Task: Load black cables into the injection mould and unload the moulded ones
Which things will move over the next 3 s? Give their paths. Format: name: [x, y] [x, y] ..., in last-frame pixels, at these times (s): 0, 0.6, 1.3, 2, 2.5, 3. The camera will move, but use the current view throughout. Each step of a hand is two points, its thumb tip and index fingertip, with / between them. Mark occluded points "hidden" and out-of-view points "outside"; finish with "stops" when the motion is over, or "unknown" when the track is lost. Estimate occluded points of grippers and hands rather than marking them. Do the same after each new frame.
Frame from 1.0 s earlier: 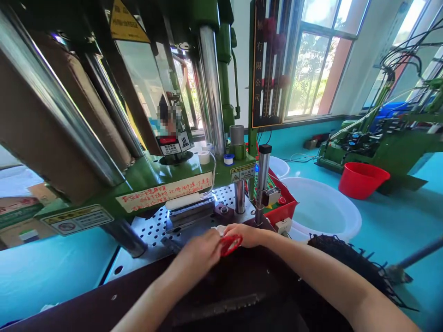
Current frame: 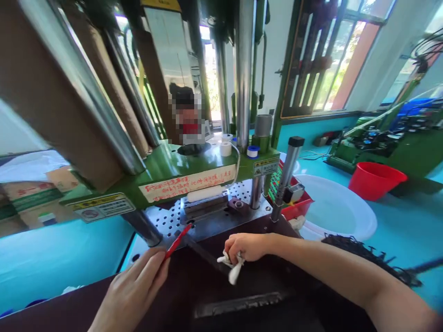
red-handled scissors: [178, 242] [230, 224] [225, 232] stops
white work glove: [233, 266] [348, 259] [365, 262] [172, 241] [209, 234] [248, 227]
dark metal mould insert bar: [206, 256] [206, 256] [215, 267] [100, 286] [164, 266] [185, 254]
left hand: [167, 266]/[168, 257] [223, 237]/[226, 238] [190, 249]/[205, 249] [63, 321]/[83, 296] [139, 278]/[157, 266] [162, 262]/[176, 257]
right hand: [243, 253]/[240, 265] [350, 244]/[340, 253] [344, 245]/[344, 256] [186, 245]/[174, 252] unknown

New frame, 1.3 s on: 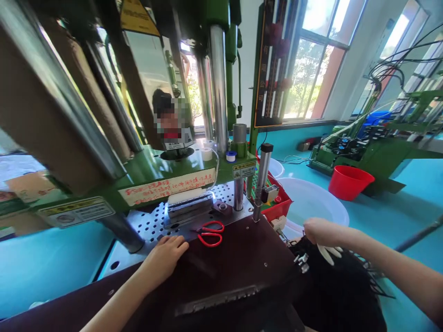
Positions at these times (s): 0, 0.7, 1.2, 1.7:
white work glove: [329, 251] [155, 244] [193, 235] [230, 226]
dark metal mould insert bar: [192, 259] [76, 286] [143, 263] [166, 252]
left hand: [173, 251]/[188, 250] [31, 329]/[55, 305] [118, 283]/[137, 271] [143, 266]/[158, 261]
right hand: [314, 237]/[313, 247] [169, 248]/[157, 256] unknown

